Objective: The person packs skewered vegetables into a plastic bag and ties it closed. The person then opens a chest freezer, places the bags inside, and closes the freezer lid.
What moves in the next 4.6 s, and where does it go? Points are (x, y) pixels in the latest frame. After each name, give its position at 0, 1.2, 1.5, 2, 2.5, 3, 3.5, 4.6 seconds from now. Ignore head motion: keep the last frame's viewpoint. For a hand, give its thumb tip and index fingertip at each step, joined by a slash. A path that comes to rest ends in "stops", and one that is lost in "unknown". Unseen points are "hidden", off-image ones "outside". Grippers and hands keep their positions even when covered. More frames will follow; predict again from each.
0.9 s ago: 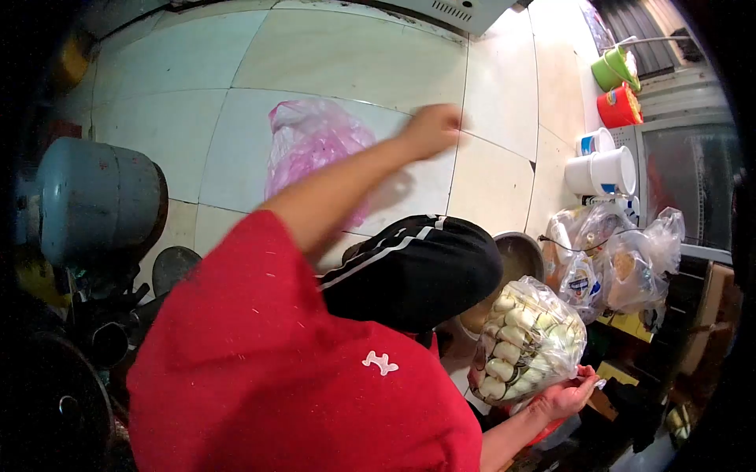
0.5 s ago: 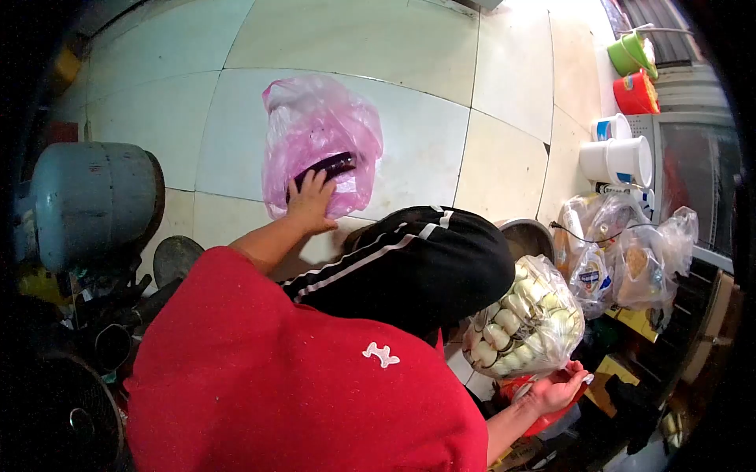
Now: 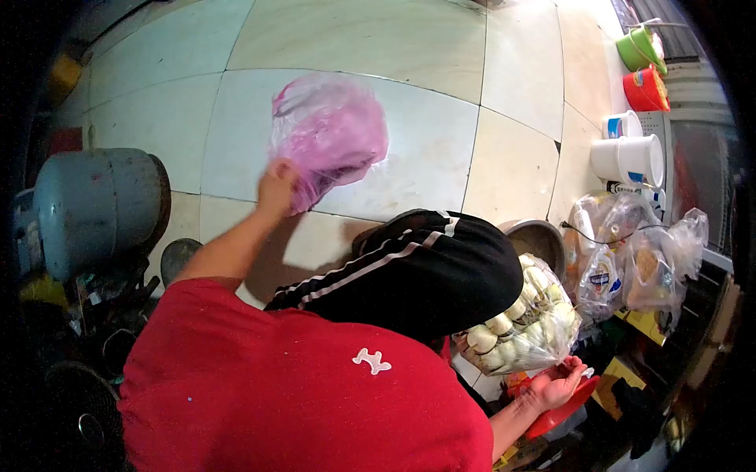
pink plastic bag with eggplant: (327, 136) (454, 207) (593, 229) (612, 163) hidden hidden hidden hidden
clear bag of skewered vegetables: (524, 319) (537, 329) (571, 326) (632, 252) (709, 273) hidden hidden hidden
left hand: (295, 174)/(294, 174) (342, 130)/(372, 130) (416, 142)/(435, 141) (548, 98)/(531, 106) (682, 266)/(654, 263) unknown
right hand: (585, 369)/(576, 360) (582, 373)/(571, 368) (595, 363)/(584, 360) (639, 300)/(630, 306) (703, 316)/(694, 333) unknown

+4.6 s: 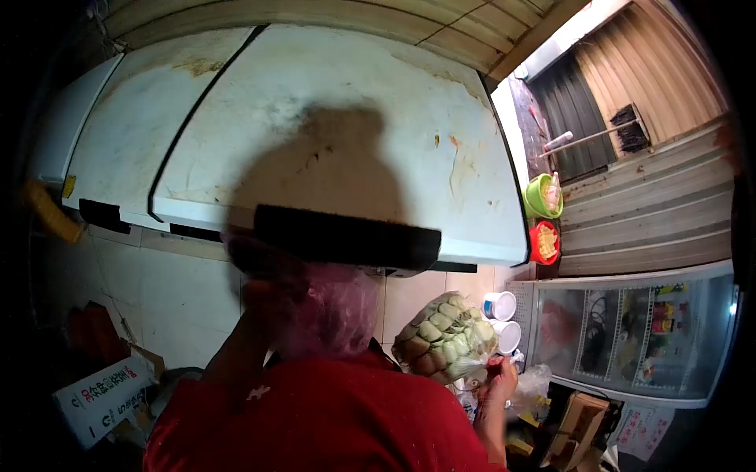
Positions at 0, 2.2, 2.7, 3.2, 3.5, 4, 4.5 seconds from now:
pink plastic bag with eggplant: (313, 304) hidden hidden hidden (235, 356) (267, 254) (311, 240)
clear bag of skewered vegetables: (446, 339) hidden hidden hidden (318, 313) stops
white chest freezer lid with black handle: (343, 147) hidden hidden hidden (344, 325) stops

